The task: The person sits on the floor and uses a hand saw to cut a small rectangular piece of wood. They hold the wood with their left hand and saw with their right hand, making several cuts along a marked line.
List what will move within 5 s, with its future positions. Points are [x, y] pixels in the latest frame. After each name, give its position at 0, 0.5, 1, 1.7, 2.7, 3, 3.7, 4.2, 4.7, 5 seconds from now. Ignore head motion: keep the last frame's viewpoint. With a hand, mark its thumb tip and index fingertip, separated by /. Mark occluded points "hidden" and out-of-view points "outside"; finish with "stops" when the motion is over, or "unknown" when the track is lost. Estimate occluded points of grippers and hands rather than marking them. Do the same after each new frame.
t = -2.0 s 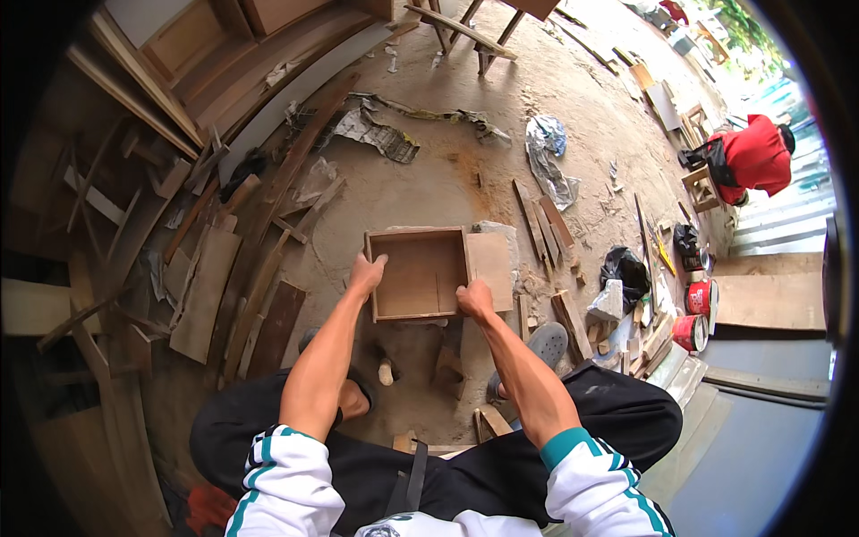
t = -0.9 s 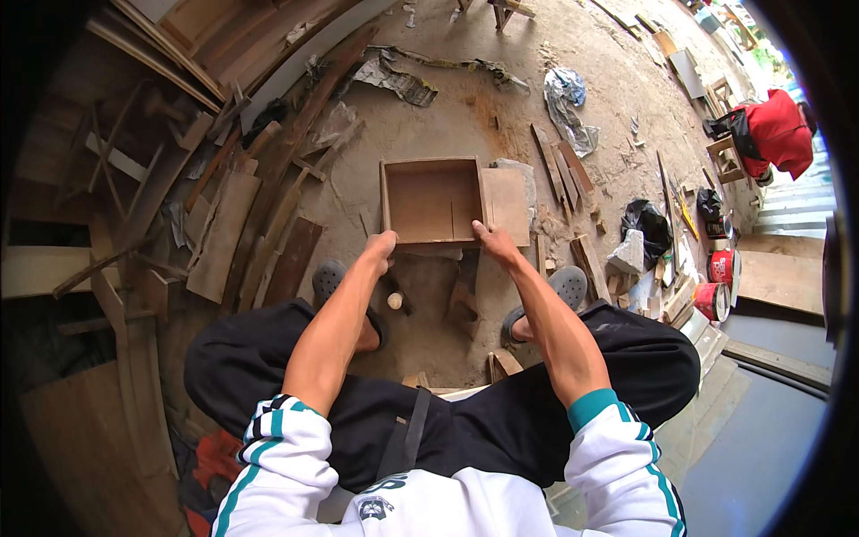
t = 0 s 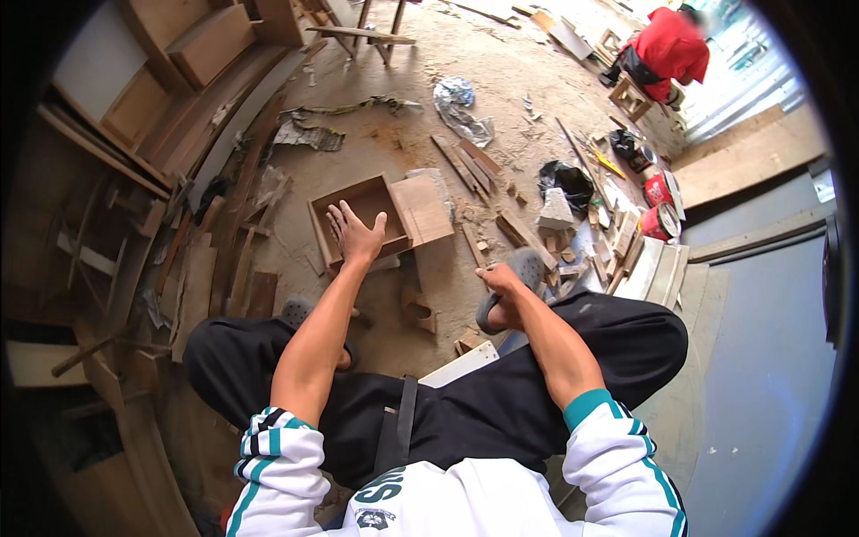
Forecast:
short pencil: hidden hidden hidden [528, 157] [504, 186] [495, 198] [445, 257] [422, 249] [411, 231] [407, 237]
left hand: [382, 215]/[337, 202] [457, 232]/[443, 200] [475, 207]/[459, 172] [505, 200]/[489, 176] [495, 203]/[480, 178] [501, 220]/[492, 209] [371, 240]/[363, 234] [354, 248]/[340, 238] [380, 207]/[375, 222] [382, 188]/[383, 204]
right hand: [474, 270]/[486, 275] [478, 263]/[487, 267] [507, 192]/[508, 190] [528, 163]/[526, 159] [542, 194]/[542, 193] [495, 199]/[500, 200] [449, 259]/[448, 261] [426, 252]/[422, 249] [401, 226]/[410, 225] [399, 233]/[405, 229]

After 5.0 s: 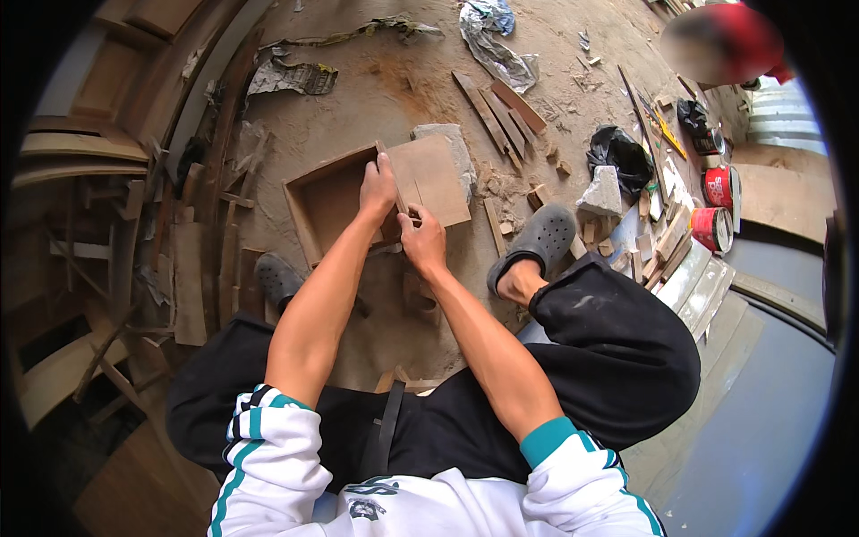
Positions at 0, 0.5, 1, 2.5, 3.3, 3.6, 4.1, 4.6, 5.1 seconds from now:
short pencil: [411, 216] [424, 187] [402, 164] [451, 268] [393, 154] [400, 173] [459, 280] hidden hidden
left hand: [380, 152]/[384, 166] [384, 159]/[385, 167] [385, 161]/[389, 167] [384, 154]/[388, 164] [384, 159]/[389, 166] [384, 156]/[389, 170] [385, 153]/[385, 161] [334, 194]/[314, 175] [296, 231]/[320, 233]
right hand: [401, 213]/[410, 203] [425, 189]/[419, 187] [404, 164]/[406, 165] [455, 271]/[453, 272] [392, 155]/[393, 156] [404, 180]/[406, 182] [461, 284]/[459, 282] [458, 245]/[461, 248] [400, 208]/[422, 198]

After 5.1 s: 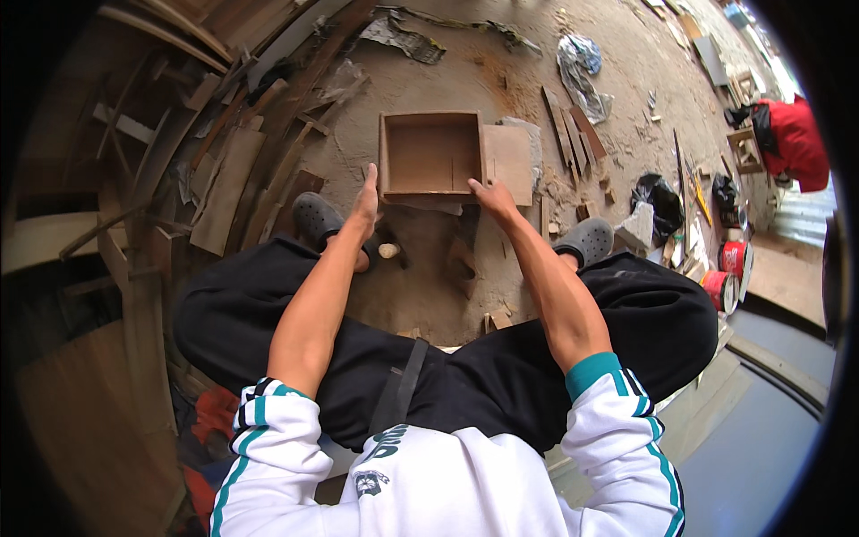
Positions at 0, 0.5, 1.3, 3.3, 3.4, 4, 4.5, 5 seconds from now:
open wooden drawer frame: [431, 157] [435, 156] [417, 161] [617, 226] [616, 226] [624, 225] [629, 238] [627, 234]
left hand: [373, 163]/[386, 179] [403, 174]/[392, 187] [373, 182]/[372, 185] [482, 166]/[468, 132] [486, 169]/[473, 135] [485, 174]/[461, 138] [479, 155]/[456, 122] [500, 233]/[494, 194]
right hand: [467, 181]/[484, 182] [482, 185]/[493, 201] [460, 184]/[469, 193] [608, 257]/[599, 266] [608, 256]/[598, 265] [617, 257]/[607, 266] stops

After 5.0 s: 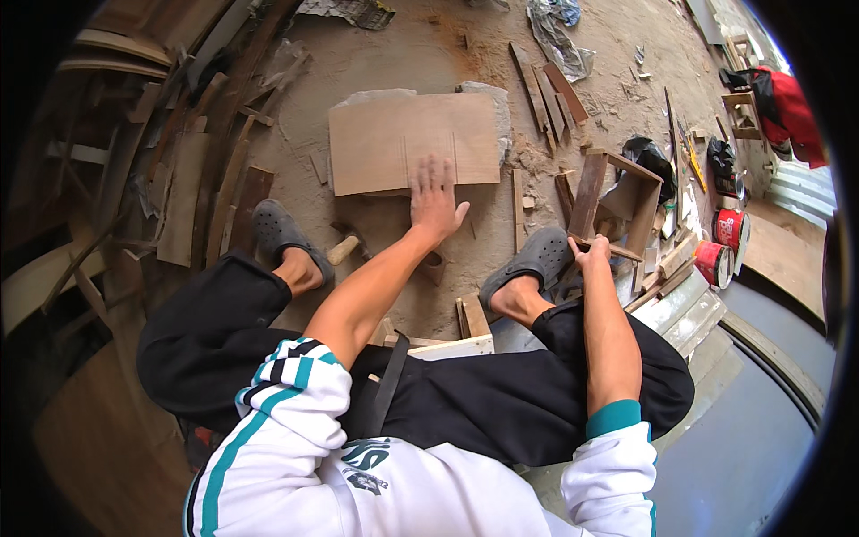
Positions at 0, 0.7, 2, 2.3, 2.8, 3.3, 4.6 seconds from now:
hand saw with wooden handle: [432, 260] [427, 225] [463, 228] [464, 250] [610, 292] [719, 267] [546, 125]
hammer with wooden handle: [345, 246] [345, 246] [345, 246] [351, 257] [426, 267] [561, 207] [572, 194]
left hand: [471, 212]/[461, 170] [348, 168]/[347, 170] [374, 190]/[338, 195] [374, 237]/[367, 242] [437, 252]/[432, 256] [549, 189]/[550, 195] [414, 116]/[395, 79]
right hand: [600, 233]/[596, 238] [425, 258]/[426, 249] [483, 279]/[492, 258] [496, 301]/[506, 285] [640, 278]/[643, 266] [691, 251]/[694, 246] [485, 188]/[516, 174]

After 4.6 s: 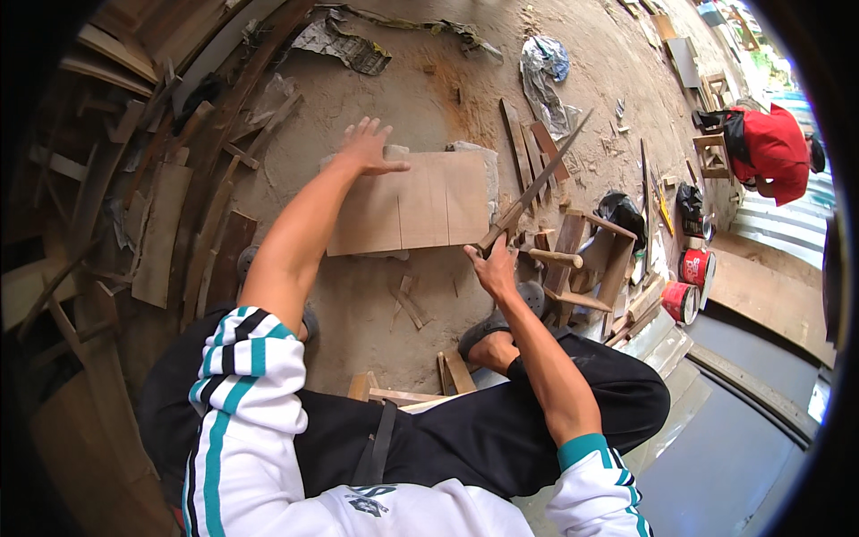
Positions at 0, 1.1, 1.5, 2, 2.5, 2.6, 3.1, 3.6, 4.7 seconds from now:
marked plywood board: [407, 201] [387, 233] [391, 240] [393, 243] [399, 243] [412, 240] stops
hand saw with wooden handle: [532, 192] [493, 204] [495, 206] [495, 210] [528, 208] [535, 206] [499, 236] [482, 236] [496, 261]
pale concrete block: [383, 152] [353, 209] [353, 209] [353, 209] [353, 209] [353, 209] [353, 209] hidden hidden
left hand: [401, 171]/[383, 129] [328, 241]/[294, 239] [348, 267]/[312, 266] [360, 267]/[312, 259] [375, 273]/[338, 239] [387, 288]/[366, 246] [379, 294]/[364, 264] [377, 262]/[361, 237] [387, 241]/[385, 198]
right hand: [466, 247]/[496, 232] [462, 253]/[480, 246] [464, 260]/[481, 253] [468, 261]/[483, 252] [519, 248]/[528, 234] [532, 249]/[540, 241] [490, 266]/[515, 261] [484, 268]/[510, 262] [506, 305]/[504, 315]

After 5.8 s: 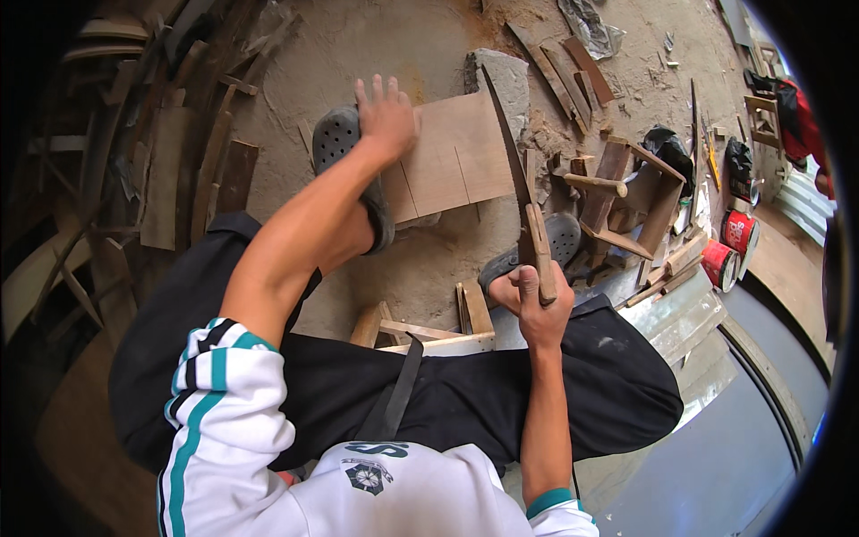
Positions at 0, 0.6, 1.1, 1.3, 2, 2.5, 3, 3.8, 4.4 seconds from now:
hand saw with wooden handle: [521, 188] [457, 198] [447, 215] [447, 210] [453, 216] [451, 215] [453, 219] [450, 206] [444, 196]
left hand: [417, 115]/[403, 91] [408, 107]/[403, 102] [401, 101]/[391, 97] [399, 99]/[386, 95] [399, 103]/[396, 98] [402, 104]/[394, 100] [401, 106]/[398, 101] [397, 105]/[400, 100] [403, 111]/[397, 104]
right hand: [523, 263]/[522, 274] [462, 280]/[479, 274] [450, 278]/[463, 274] [446, 276]/[460, 278] [455, 279]/[471, 290] [453, 286]/[468, 298] [454, 286]/[464, 299] [453, 268]/[460, 281] [449, 245]/[457, 258]

